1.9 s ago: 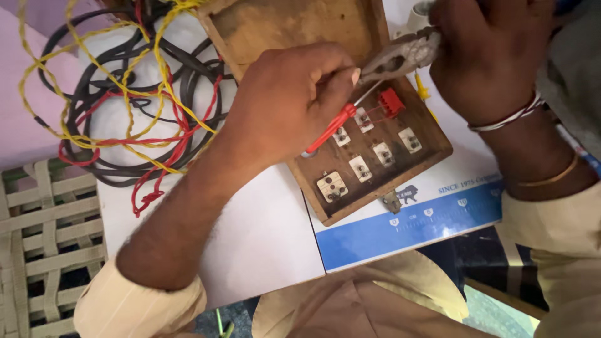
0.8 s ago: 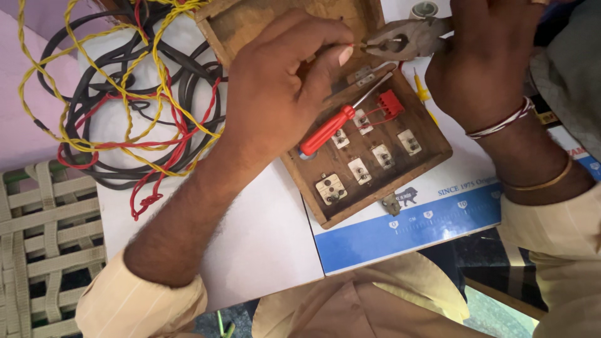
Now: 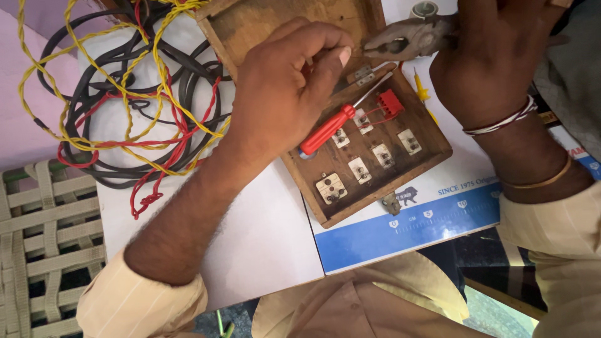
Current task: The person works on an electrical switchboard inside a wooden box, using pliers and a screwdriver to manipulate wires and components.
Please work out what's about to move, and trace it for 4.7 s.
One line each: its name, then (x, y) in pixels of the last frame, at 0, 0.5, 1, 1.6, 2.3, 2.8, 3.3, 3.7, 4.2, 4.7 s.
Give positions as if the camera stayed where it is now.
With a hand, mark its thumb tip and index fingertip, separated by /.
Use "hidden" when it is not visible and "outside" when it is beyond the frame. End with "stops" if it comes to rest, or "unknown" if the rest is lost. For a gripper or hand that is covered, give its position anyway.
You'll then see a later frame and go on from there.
red-handled metal pliers: (436, 35) (431, 36) (426, 40) (431, 43) (461, 50) (490, 73) (470, 84) (460, 89) (454, 85) hidden
left hand: (343, 53)/(346, 44) (342, 55)/(342, 48) (348, 63)/(346, 53) (353, 62)/(352, 47) (330, 60)/(333, 51) (339, 105)/(351, 91) (341, 104)/(348, 95) (342, 105)/(337, 93) (343, 106)/(345, 96) (342, 88)/(342, 80)
right hand: (491, 46)/(462, 1) (487, 42)/(449, 7) (477, 46)/(450, 34) (459, 50)/(441, 35) (461, 63)/(472, 40) (492, 84)/(509, 74) (461, 94)/(483, 77) (457, 104)/(471, 76) (441, 101)/(465, 82) (371, 80)/(368, 73)

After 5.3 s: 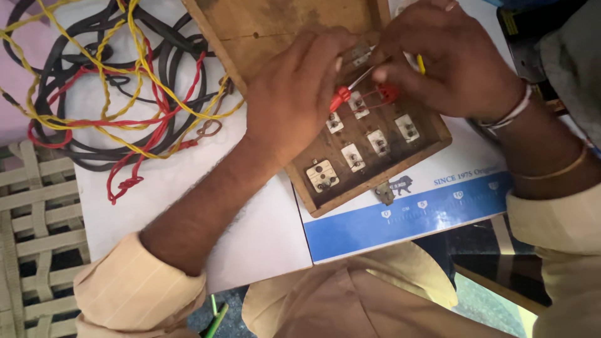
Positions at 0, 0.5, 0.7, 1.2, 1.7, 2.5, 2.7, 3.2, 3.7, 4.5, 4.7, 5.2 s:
left hand: (333, 70)/(344, 50) (357, 103)/(356, 82) (356, 101)/(355, 88) (354, 98)/(355, 85) (350, 98)/(347, 90) (357, 93)/(353, 86) (356, 92)/(352, 85) (356, 93)/(351, 88) (351, 96)/(355, 77) (354, 98)/(353, 85) (352, 96)/(352, 87) (356, 96)/(360, 76)
right hand: (379, 74)/(378, 64) (374, 100)/(370, 86) (375, 98)/(374, 83) (371, 96)/(375, 85) (371, 96)/(370, 86) (367, 96)/(367, 80) (367, 100)/(365, 81) (365, 97)/(367, 87) (369, 91)/(375, 82) (370, 95)/(372, 83) stops

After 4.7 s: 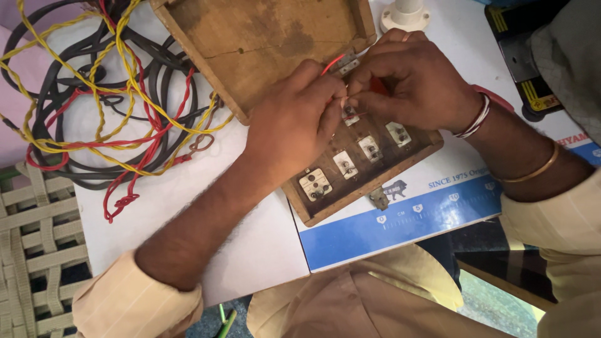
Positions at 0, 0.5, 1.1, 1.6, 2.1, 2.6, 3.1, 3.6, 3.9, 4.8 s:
short red wire: (332, 64) (334, 68) (336, 68) (333, 66) (343, 63) (354, 59) (361, 66) (368, 67) (375, 75) (346, 120)
left hand: (338, 104)/(337, 95) (342, 103)/(344, 84) (342, 101)/(345, 87) (340, 100)/(340, 87) (317, 88)/(338, 49) (329, 81)/(337, 56) (331, 90)/(347, 61) (339, 95)/(358, 68) (342, 93)/(353, 70) (295, 162)/(295, 150)
right hand: (355, 105)/(358, 91) (355, 102)/(354, 88) (355, 100)/(349, 89) (358, 101)/(353, 88) (408, 34)/(406, 23) (372, 68)/(384, 43) (377, 65)/(380, 61) (382, 66)/(381, 62) (376, 101)/(371, 53) (340, 159)/(323, 146)

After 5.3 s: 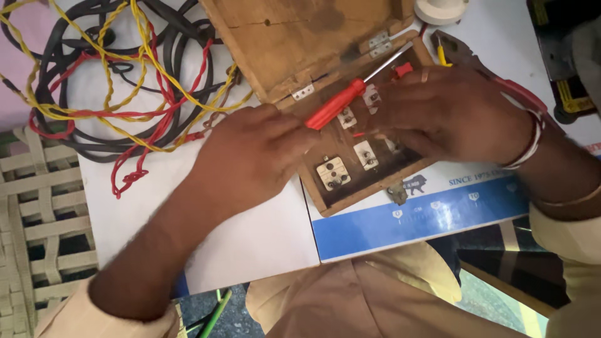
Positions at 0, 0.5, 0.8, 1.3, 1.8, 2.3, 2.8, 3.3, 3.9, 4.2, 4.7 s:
red-handled screwdriver: (355, 89) (355, 89) (360, 87) (339, 68) (336, 69) (336, 68) (331, 71) (330, 77) (336, 78) (331, 77) (328, 85)
hinged wooden switchboard box: (339, 84) (339, 84) (339, 84) (339, 84) (339, 84) (339, 84) (339, 84) (341, 86) (349, 72) (350, 68) (353, 72)
short red wire: (360, 134) (421, 34) (423, 28) (497, 60) (501, 61) (386, 102) hidden hidden hidden hidden hidden
left hand: (298, 157)/(313, 136) (307, 120)/(304, 104) (315, 129)/(310, 107) (297, 78)/(291, 52) (292, 71)/(294, 45) (293, 75)/(305, 50) (298, 76)/(294, 45) (295, 86)/(297, 51) (301, 102)/(305, 81) (292, 103)/(301, 90) (283, 103)/(286, 86)
right hand: (389, 137)/(364, 125) (437, 71)/(410, 58) (439, 64)/(417, 50) (550, 12)/(541, 3) (546, 5)/(526, 13) (401, 138)/(395, 111) (434, 27)/(441, 8) (385, 17)/(390, 6) (434, 27)/(430, 19) (440, 28)/(439, 19) (448, 30)/(447, 17)

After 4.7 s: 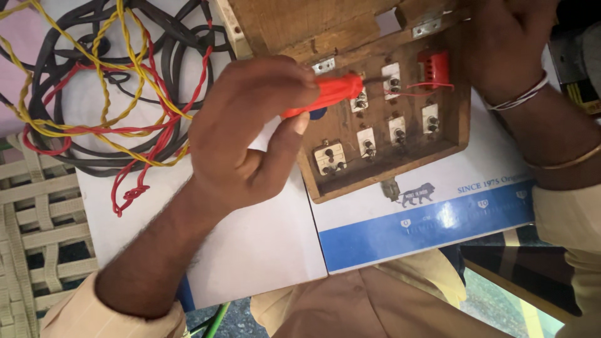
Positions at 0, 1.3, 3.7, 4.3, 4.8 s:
red-handled screwdriver: (346, 87) (341, 73) hidden (247, 45) (275, 45)
hinged wooden switchboard box: (362, 69) (362, 70) (341, 58) (321, 67) (301, 46)
left hand: (298, 108)/(303, 91) (299, 94)/(292, 92) (230, 9)/(227, 14) (217, 47)/(194, 16) (212, 61)/outside
right hand: (462, 22)/(463, 9) outside (435, 59)/(443, 48) (452, 95)/(469, 69) (498, 94)/(510, 62)

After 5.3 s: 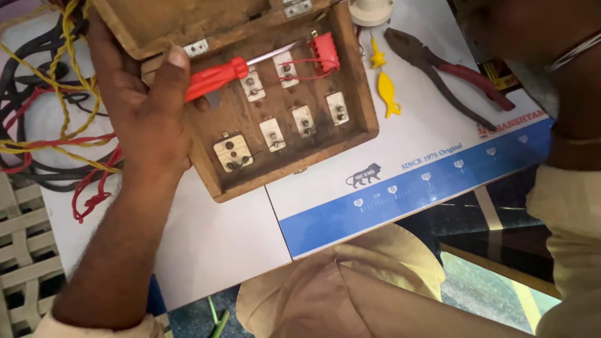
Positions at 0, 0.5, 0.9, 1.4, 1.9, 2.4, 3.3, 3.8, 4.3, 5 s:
red-handled screwdriver: (236, 69) (244, 77) (240, 77) (239, 79) (237, 88) (219, 99) (231, 79) (231, 79) (231, 79) hidden
hinged wooden switchboard box: (254, 54) (266, 60) (268, 62) (267, 64) (280, 65) (291, 70) (280, 68) (286, 69) (285, 52) (311, 68)
left hand: (177, 57)/(114, 4) (200, 67)/(138, 13) (205, 64)/(145, 9) (217, 69)/(150, 21) (240, 103)/(143, 31) (221, 123)/(223, 101) (247, 176)/(245, 168) (251, 182)/(258, 176) (230, 142)/(185, 109) (225, 106)/(207, 96)
right hand: (452, 58)/(469, 31) (404, 29)/(415, 23) outside outside outside/(344, 6) (358, 21)/(352, 20) (353, 12)/(351, 11) (353, 9)/(348, 3) outside/(365, 1) (387, 22)/(387, 7)

